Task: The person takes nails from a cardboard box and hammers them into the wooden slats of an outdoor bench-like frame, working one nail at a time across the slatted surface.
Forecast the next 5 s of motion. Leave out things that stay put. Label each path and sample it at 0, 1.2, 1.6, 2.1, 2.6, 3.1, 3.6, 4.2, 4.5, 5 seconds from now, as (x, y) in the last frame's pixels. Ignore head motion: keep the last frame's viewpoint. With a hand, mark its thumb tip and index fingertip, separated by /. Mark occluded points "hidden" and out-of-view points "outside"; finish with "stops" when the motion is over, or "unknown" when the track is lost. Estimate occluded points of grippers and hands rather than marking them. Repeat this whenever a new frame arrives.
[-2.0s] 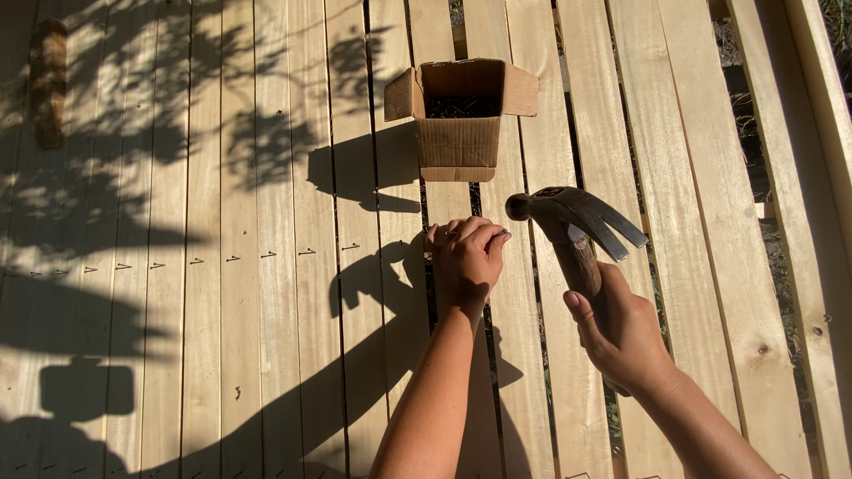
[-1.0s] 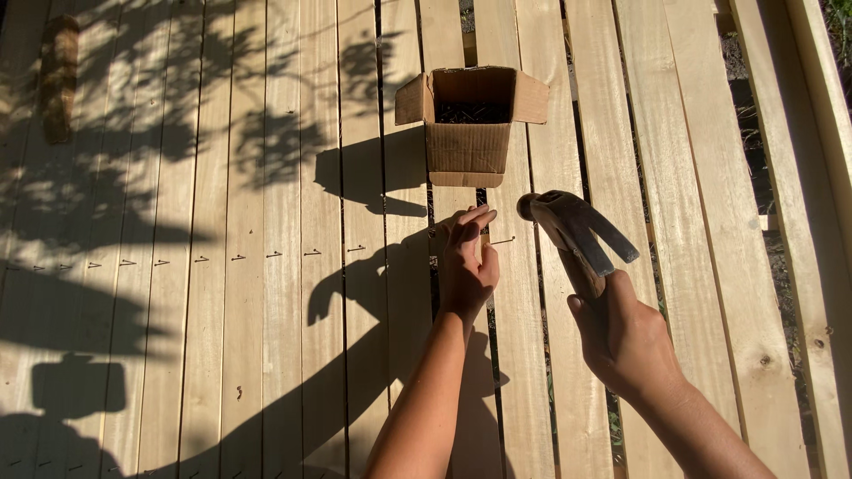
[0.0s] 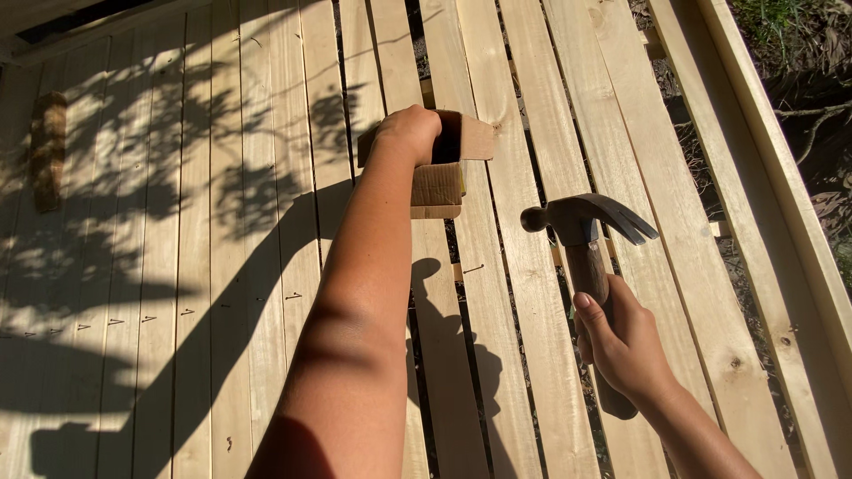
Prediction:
claw hammer with wooden handle: (587, 273) (630, 304) (628, 308) (626, 305) (600, 295) (572, 302) (575, 291) (600, 283) (644, 296) (705, 343)
left hand: (415, 149)/(426, 147) (521, 255)/(515, 254) (519, 255)/(513, 256) (522, 259)/(520, 252) (524, 264)/(517, 240) (521, 259)/(511, 239) (413, 139)/(412, 131) (398, 157)/(411, 152) (411, 151)/(411, 147) (415, 128)/(408, 132)
right hand: (577, 296)/(579, 299) (624, 314)/(616, 324) (621, 318)/(615, 326) (617, 314)/(615, 326) (589, 326)/(606, 308) (572, 332)/(588, 314) (570, 320)/(586, 312) (586, 308)/(590, 313) (631, 314)/(627, 324) (690, 364)/(681, 373)

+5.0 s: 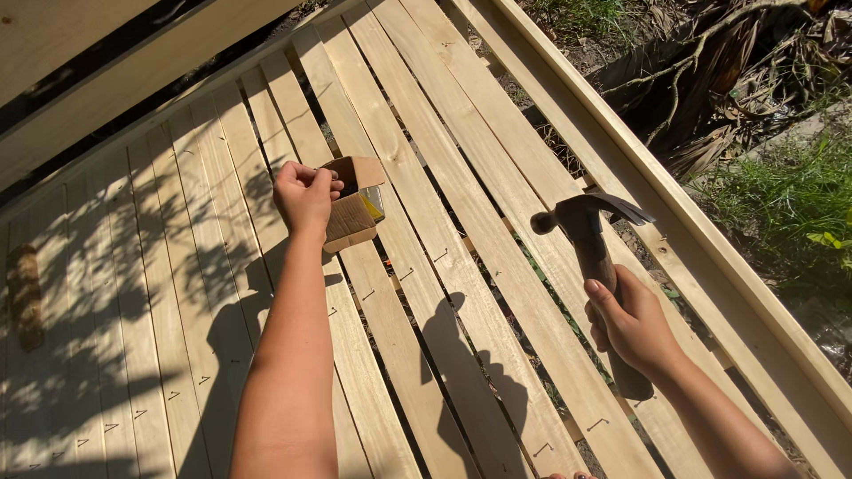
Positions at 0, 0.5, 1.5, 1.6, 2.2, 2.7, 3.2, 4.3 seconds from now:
claw hammer with wooden handle: (596, 263) (559, 278) (562, 289) (562, 289) (556, 275) (536, 256) (539, 250) (563, 251)
open cardboard box of nails: (350, 204) (350, 204) (350, 204) (350, 204) (350, 204) (350, 204) (350, 204) (429, 197)
small metal nail: (329, 178) (443, 232) (483, 238) (483, 238) (487, 240) (490, 240) (485, 234) (485, 234)
left hand: (327, 171)/(321, 176) (447, 235)/(442, 221) (487, 241)/(482, 242) (487, 240)/(482, 242) (489, 240)/(484, 243) (491, 242)/(486, 246) (350, 230)/(348, 209) (405, 176)/(412, 179)
right hand: (589, 284)/(591, 296) (552, 292)/(552, 302) (558, 300)/(555, 308) (558, 299)/(555, 308) (549, 291)/(554, 301) (532, 283)/(547, 265) (533, 279)/(548, 260) (554, 270)/(562, 280)

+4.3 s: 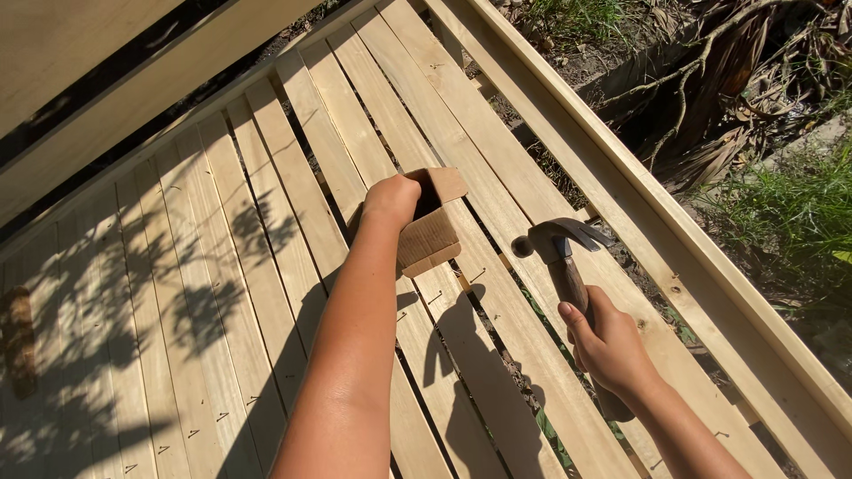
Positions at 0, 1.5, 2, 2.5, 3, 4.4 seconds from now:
claw hammer with wooden handle: (570, 285) (602, 303) (603, 306) (595, 292) (575, 272) (627, 273)
left hand: (400, 200)/(408, 202) (521, 249)/(517, 248) (523, 251)/(519, 251) (524, 254)/(519, 251) (526, 257)/(523, 251) (411, 194)/(406, 195)
right hand: (561, 307)/(570, 315) (597, 315)/(593, 326) (599, 319)/(594, 329) (585, 311)/(592, 318) (569, 302)/(588, 290) (614, 291)/(616, 298)

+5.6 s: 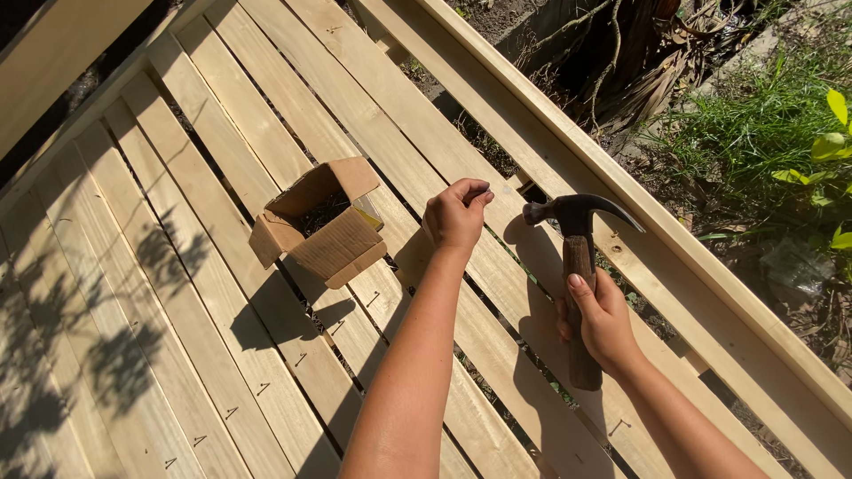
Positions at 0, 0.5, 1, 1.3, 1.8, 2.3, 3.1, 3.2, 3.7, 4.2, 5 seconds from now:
claw hammer with wooden handle: (579, 263) (576, 262) (537, 227) (547, 218) (542, 220) (614, 207) (523, 257) (498, 265) (460, 240) (362, 222) (170, 188)
open cardboard box of nails: (324, 224) (324, 224) (324, 224) (324, 224) (324, 224) (324, 224) (324, 224) (324, 224) (330, 171) (304, 223) outside
small metal nail: hidden hidden hidden hidden hidden hidden (392, 258) (361, 255) hidden hidden hidden
left hand: (488, 192)/(485, 186) (492, 198)/(485, 178) (495, 199)/(479, 175) (482, 201)/(471, 174) (322, 218)/(325, 201) (306, 192)/(320, 174) (393, 257)/(380, 244) (364, 251)/(337, 230) (345, 191)/(337, 177) (338, 225)/(336, 211) (50, 304)/(39, 289)
right hand: (573, 276)/(571, 287) (566, 275)/(569, 289) (532, 252)/(550, 238) (536, 245)/(556, 236) (533, 239)/(553, 237) (598, 228)/(603, 236) (506, 288)/(514, 280) (488, 298)/(493, 286) (458, 281)/(460, 251) (394, 195)/(407, 195) (162, 218)/(175, 212)

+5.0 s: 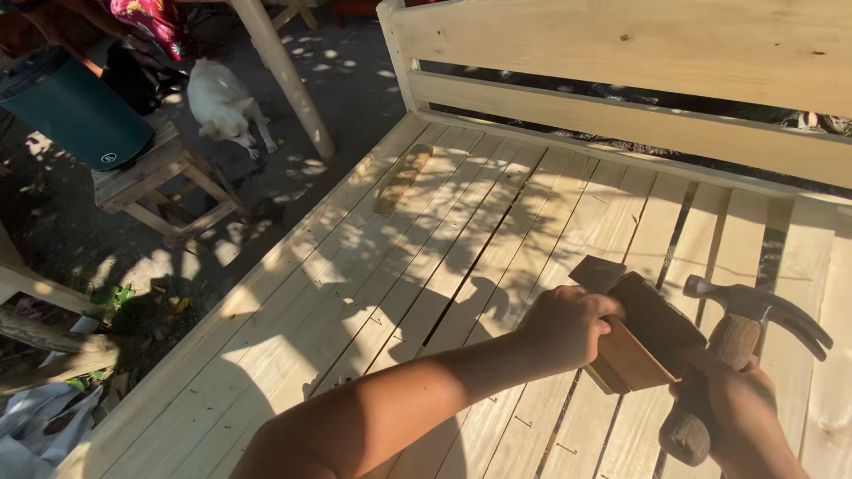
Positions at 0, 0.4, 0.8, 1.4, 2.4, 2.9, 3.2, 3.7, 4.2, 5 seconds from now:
claw hammer with wooden handle: (729, 346) (614, 280) (573, 178) (549, 180) (543, 240) (574, 236) (565, 191) (451, 214) (458, 224) (453, 229)
open cardboard box of nails: (636, 333) (523, 237) (481, 161) (476, 148) (469, 144) stops
short flat wooden block: (402, 180) (402, 180) (402, 180) (409, 187) (422, 226) (429, 220) stops
small metal nail: hidden hidden hidden hidden hidden hidden (370, 176) (398, 219) (401, 226) (399, 228)
left hand: (610, 328)/(620, 316) (436, 210)/(427, 199) (410, 232)/(405, 223) (386, 242)/(387, 233) (418, 268)/(422, 256) (405, 229)/(412, 221) (370, 179)/(372, 173) (401, 222)/(401, 211) (401, 226)/(403, 221) (399, 227)/(401, 223)
right hand: (688, 345)/(691, 347) (590, 268)/(600, 275) (555, 184)/(560, 191) (526, 186)/(533, 190) (522, 247)/(530, 249) (529, 244)/(546, 249) (534, 205)/(554, 201) (437, 222)/(450, 229) (444, 233)/(452, 239) (439, 233)/(448, 239)

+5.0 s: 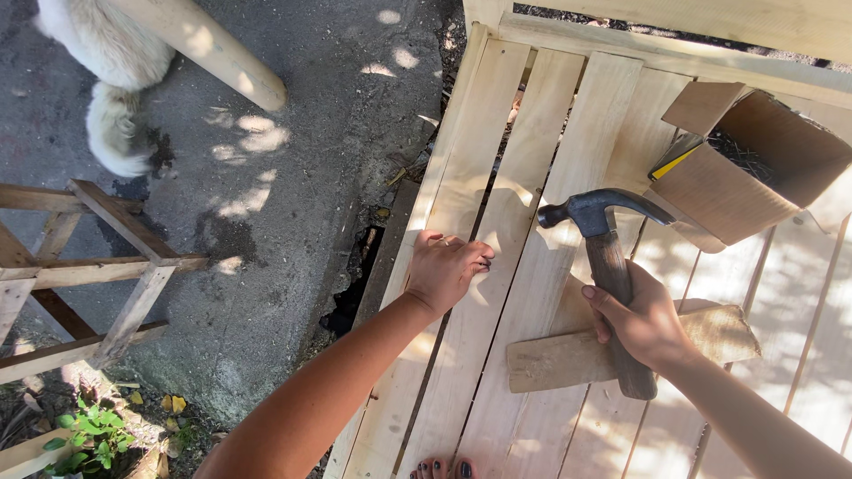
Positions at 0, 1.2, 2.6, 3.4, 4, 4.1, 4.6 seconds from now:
claw hammer with wooden handle: (610, 273) (597, 282) (567, 257) outside outside outside (698, 299)
open cardboard box of nails: (743, 165) (743, 165) (743, 165) (743, 165) (743, 165) (761, 156) (670, 157)
left hand: (483, 260)/(487, 255) (480, 281)/(472, 235) (425, 229)/(408, 215) (583, 116)/(604, 78) (651, 124)/(679, 98) (696, 99)/(717, 87) (680, 124)/(679, 126)
right hand: (586, 288)/(599, 291) (581, 308)/(605, 293) (554, 278)/(577, 277) outside (845, 362)/outside (789, 339)/(801, 322) (642, 312)/(658, 297)

